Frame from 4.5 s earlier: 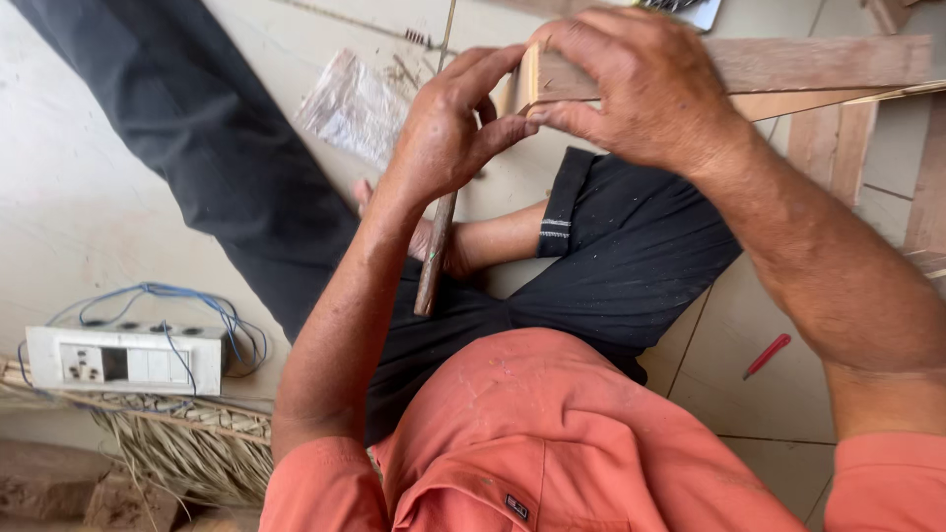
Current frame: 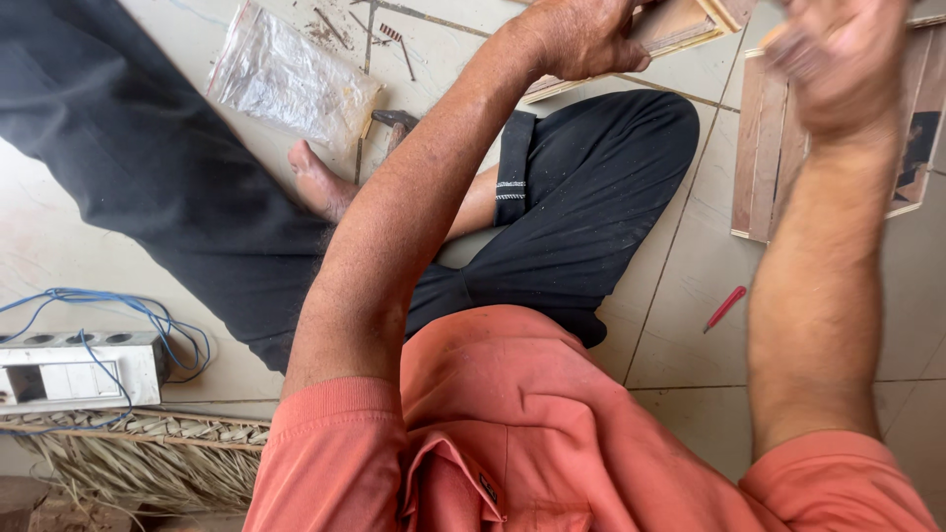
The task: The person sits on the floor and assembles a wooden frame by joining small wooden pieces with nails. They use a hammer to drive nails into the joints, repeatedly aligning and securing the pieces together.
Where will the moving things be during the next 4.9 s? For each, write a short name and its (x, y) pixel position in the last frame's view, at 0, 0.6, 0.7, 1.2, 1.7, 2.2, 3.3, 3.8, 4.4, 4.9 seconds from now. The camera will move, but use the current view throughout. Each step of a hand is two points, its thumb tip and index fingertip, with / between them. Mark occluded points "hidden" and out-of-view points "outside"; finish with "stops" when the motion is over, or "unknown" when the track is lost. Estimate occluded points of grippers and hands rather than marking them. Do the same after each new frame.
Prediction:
U-shaped plywood frame: (702, 21) (699, 40) (702, 47) (688, 36) outside (694, 27) (692, 12) (746, 16) (745, 12) (728, 9)
left hand: (646, 59)/(654, 3) (647, 82)/(616, 59) (650, 85)/(625, 58) (626, 90)/(653, 26) (544, 34)/outside (489, 47)/outside (534, 38)/outside (581, 34)/outside (604, 51)/outside (606, 59)/outside

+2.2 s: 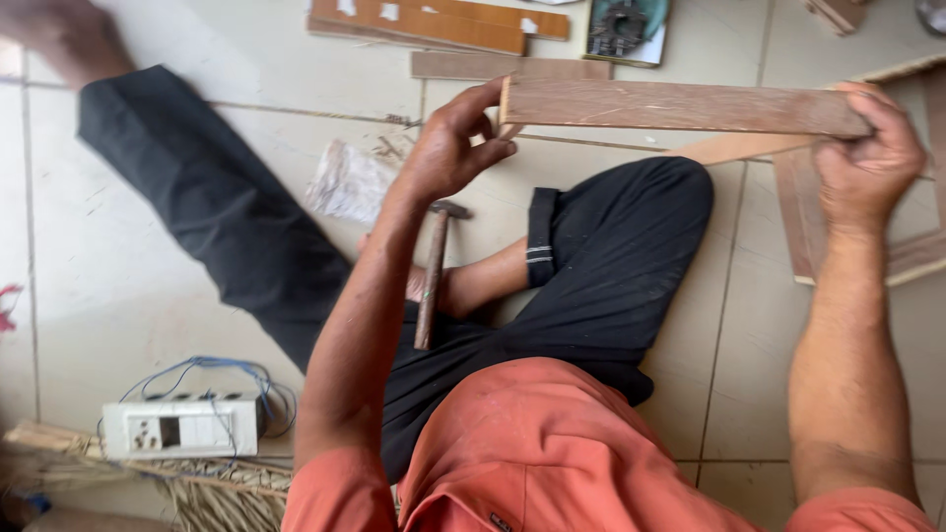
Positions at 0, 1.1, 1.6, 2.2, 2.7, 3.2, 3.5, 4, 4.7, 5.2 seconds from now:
U-shaped plywood frame: (684, 108) (669, 101) (706, 100) (699, 99) (680, 101) (680, 102) (680, 102) (682, 102) (682, 113) (683, 112)
left hand: (510, 150)/(509, 79) (542, 139)/(530, 64) (577, 132)/(557, 60) (597, 142)/(584, 66) (599, 147)/(586, 70) (598, 148)/(586, 71) (597, 151)/(587, 72) (598, 151)/(586, 73) (589, 154)/(578, 77) (585, 156)/(573, 81)
right hand: (830, 129)/(857, 81) (694, 148)/(742, 64) (570, 122)/(583, 54) (591, 143)/(605, 73) (573, 152)/(585, 71) (573, 154)/(589, 78) (573, 155)/(592, 79) (577, 151)/(592, 79) (574, 157)/(593, 89) (572, 157)/(586, 89)

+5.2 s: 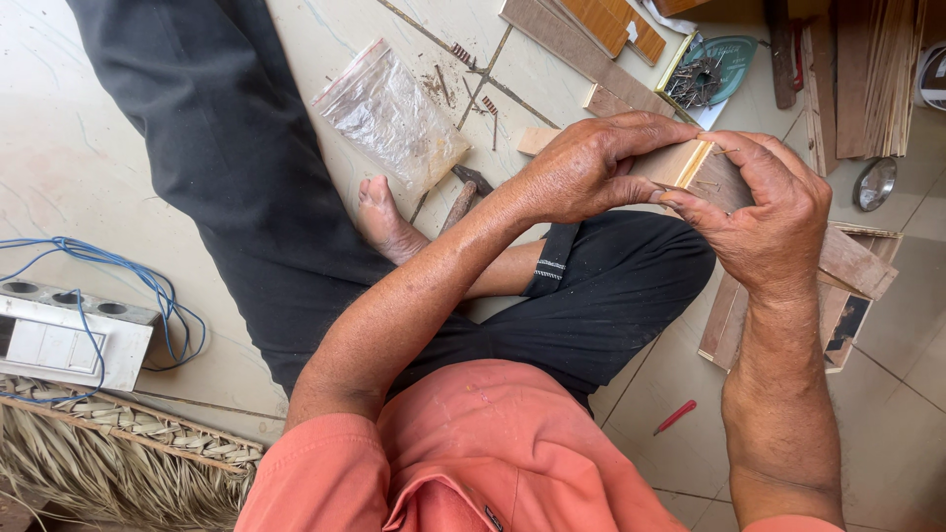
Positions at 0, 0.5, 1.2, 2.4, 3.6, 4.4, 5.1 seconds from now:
U-shaped plywood frame: (786, 219) (784, 219) (781, 217) (738, 213) (767, 207) (764, 210) (738, 203)
wooden-handled hammer: (457, 213) (457, 213) (457, 213) (414, 231) (491, 213) (618, 199) (549, 201)
left hand: (665, 205)/(696, 129) (662, 204)/(694, 129) (652, 202)/(682, 122) (428, 235)/(424, 195) (502, 253)/(484, 199) (582, 293)/(562, 182) (518, 289)/(511, 189)
right hand: (656, 201)/(706, 145) (655, 203)/(706, 149) (659, 186)/(700, 143) (572, 159)/(619, 115) (651, 178)/(700, 144) (593, 159)/(641, 107) (566, 156)/(613, 94)

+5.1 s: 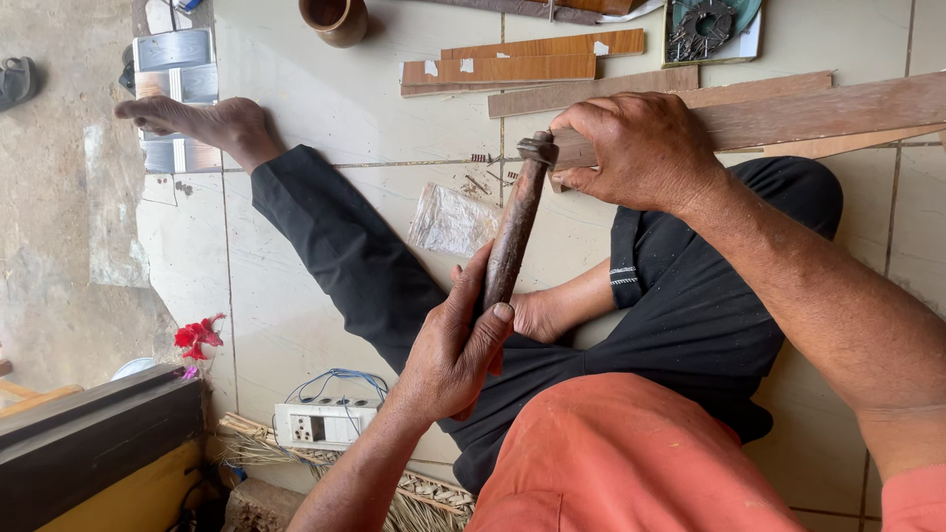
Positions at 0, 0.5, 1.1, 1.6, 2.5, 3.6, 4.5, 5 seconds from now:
U-shaped plywood frame: (761, 120) (759, 123) (757, 126) (763, 122) (768, 125) (768, 125) (754, 131) (782, 129)
wooden-handled hammer: (510, 239) (504, 238) (502, 243) (502, 237) (421, 305) (473, 234) (540, 69) (568, 67)
left hand: (509, 312)/(489, 245) (503, 310)/(480, 241) (466, 326)/(472, 289) (485, 309)/(468, 253) (494, 356)/(476, 336) (463, 320)/(453, 256) (624, 134)/(590, 68) (627, 136)/(630, 83)
right hand: (559, 188)/(562, 126) (548, 187)/(556, 128) (545, 189)/(552, 133) (544, 183)/(555, 126) (544, 187)/(556, 135) (545, 195)/(553, 139) (657, 175)/(658, 122) (640, 183)/(639, 127)

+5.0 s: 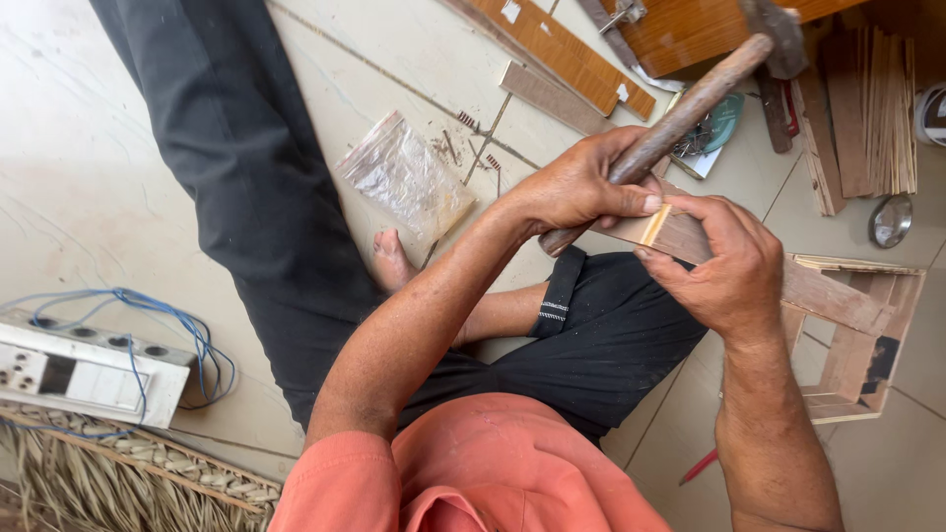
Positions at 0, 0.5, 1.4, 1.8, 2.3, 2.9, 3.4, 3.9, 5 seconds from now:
U-shaped plywood frame: (776, 275) (774, 278) (778, 268) (757, 273) (750, 268) (751, 273) (754, 271) (758, 274) (763, 279)
wooden-handled hammer: (680, 121) (684, 127) (651, 113) (581, 232) (642, 299) (639, 271) (546, 248) (440, 210) (591, 271)
left hand: (658, 205)/(665, 154) (632, 200)/(653, 154) (610, 180)/(615, 135) (514, 299)/(502, 241) (544, 416)/(556, 338) (549, 352)/(525, 311) (461, 314)/(459, 291) (423, 334)/(426, 322) (529, 328)/(521, 246)
right hand: (638, 248)/(673, 205) (616, 246)/(663, 202) (600, 232)/(640, 188) (563, 226)/(596, 177) (553, 225)/(584, 175) (550, 229)/(583, 180) (551, 227)/(586, 179) (550, 228)/(585, 182) (553, 234)/(589, 191)

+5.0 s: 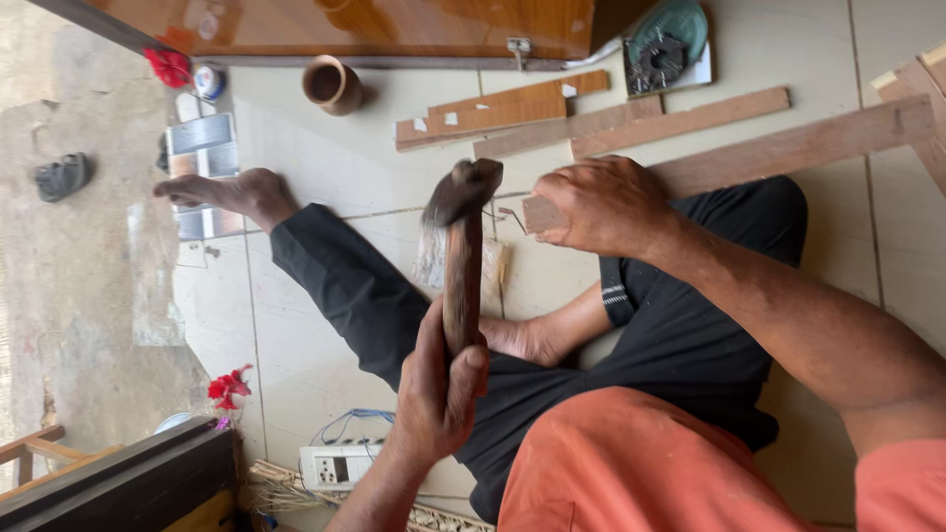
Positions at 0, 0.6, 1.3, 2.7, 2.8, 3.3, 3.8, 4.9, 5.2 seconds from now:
U-shaped plywood frame: (732, 161) (751, 123) (780, 91) (710, 229) stops
wooden-handled hammer: (463, 281) (478, 301) (499, 321) stops
reddish plywood strip: (680, 123) (680, 123) (680, 123) (680, 123) (680, 123) (680, 123) (680, 123) (744, 86) (745, 182)
left hand: (484, 333)/(467, 282) (494, 332)/(466, 297) (568, 208)/(527, 165) (582, 267)/(566, 233) (582, 266)/(566, 234) (580, 262)/(565, 233) (543, 292)/(529, 261) (510, 276)/(499, 255) (536, 260)/(490, 192)
right hand: (539, 247)/(547, 199) (595, 185)/(571, 134) outside (811, 208)/(802, 206) (820, 213)/(804, 210) (827, 208)/(814, 202) (735, 284)/(741, 267) (736, 110)/(734, 69) (767, 199)/(742, 162)

